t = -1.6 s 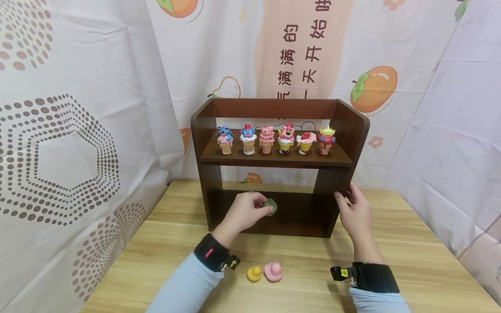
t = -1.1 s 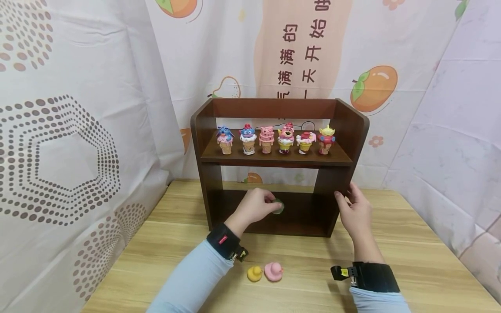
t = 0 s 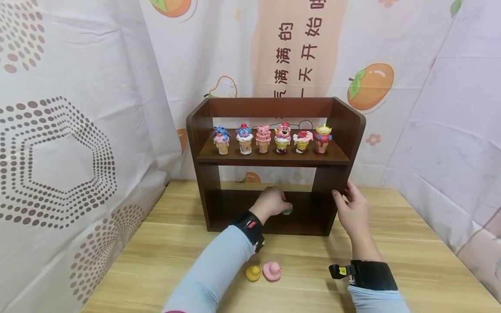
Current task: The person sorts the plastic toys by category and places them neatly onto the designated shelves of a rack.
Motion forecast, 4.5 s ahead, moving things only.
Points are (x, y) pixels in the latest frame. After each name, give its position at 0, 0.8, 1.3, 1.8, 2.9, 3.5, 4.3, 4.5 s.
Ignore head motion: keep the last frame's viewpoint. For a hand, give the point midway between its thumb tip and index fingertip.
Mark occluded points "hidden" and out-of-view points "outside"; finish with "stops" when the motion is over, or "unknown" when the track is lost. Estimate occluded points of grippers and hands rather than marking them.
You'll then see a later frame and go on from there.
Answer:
left hand: (291, 208) (295, 214) (297, 217) (298, 216) (298, 212) (295, 205) (280, 205) (274, 208)

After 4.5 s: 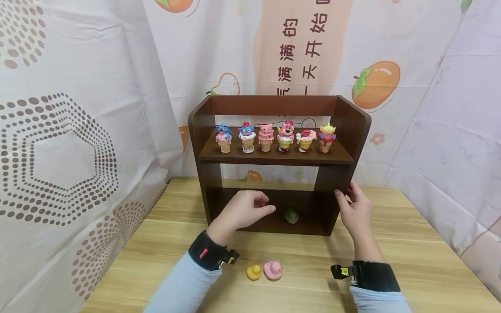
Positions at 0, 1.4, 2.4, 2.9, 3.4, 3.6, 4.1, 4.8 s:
left hand: (276, 207) (265, 221) (276, 241) (280, 251) (284, 260) (284, 264) (278, 272) (279, 273)

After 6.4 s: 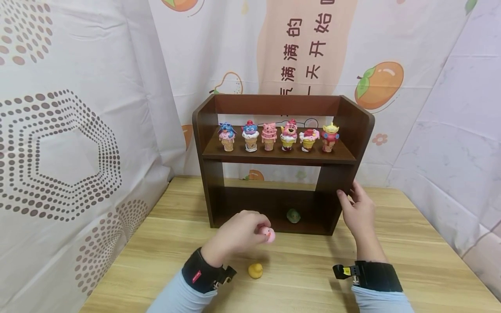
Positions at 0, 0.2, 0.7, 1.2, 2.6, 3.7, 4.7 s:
pink rubber duck: (268, 235) (264, 230) (255, 219) (253, 216) (261, 209) (265, 212) (269, 215)
left hand: (273, 236) (270, 231) (262, 220) (259, 217) (267, 210) (270, 214) (273, 217)

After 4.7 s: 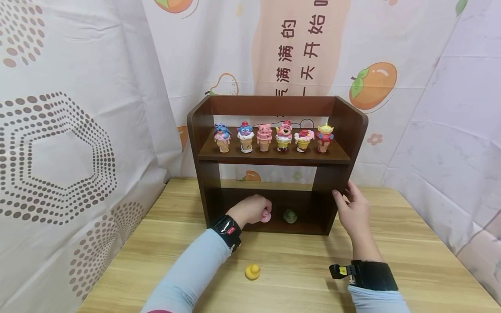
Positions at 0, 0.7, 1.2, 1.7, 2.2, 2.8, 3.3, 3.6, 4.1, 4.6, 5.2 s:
left hand: (270, 217) (272, 218) (273, 217) (271, 211) (269, 208) (264, 209) (257, 213) (254, 218) (253, 228) (256, 235) (260, 245)

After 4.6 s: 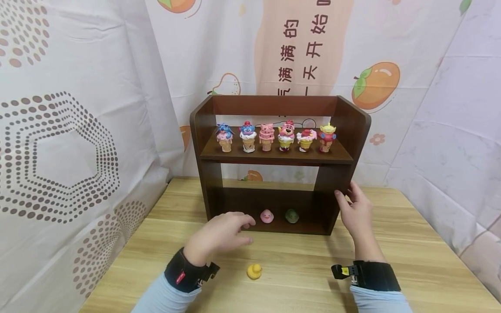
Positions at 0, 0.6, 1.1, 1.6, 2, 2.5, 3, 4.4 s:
yellow rubber duck: (254, 271) (254, 271) (254, 271) (254, 271) (256, 271) (258, 270) (257, 267) (238, 227)
left hand: (258, 234) (262, 244) (264, 256) (263, 268) (262, 273) (261, 276) (261, 272) (243, 231)

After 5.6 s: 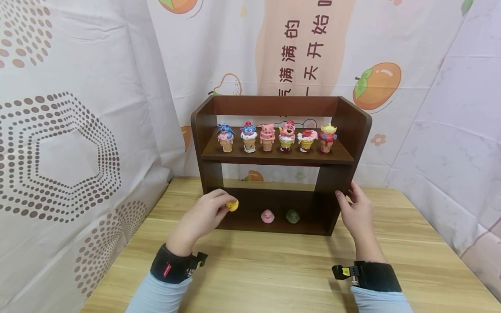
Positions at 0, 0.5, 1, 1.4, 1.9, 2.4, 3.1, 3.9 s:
yellow rubber duck: (233, 204) (235, 204) (240, 204) (241, 207) (242, 212) stops
left hand: (236, 208) (239, 206) (245, 206) (246, 209) (245, 214) (244, 216) (245, 219) (246, 211)

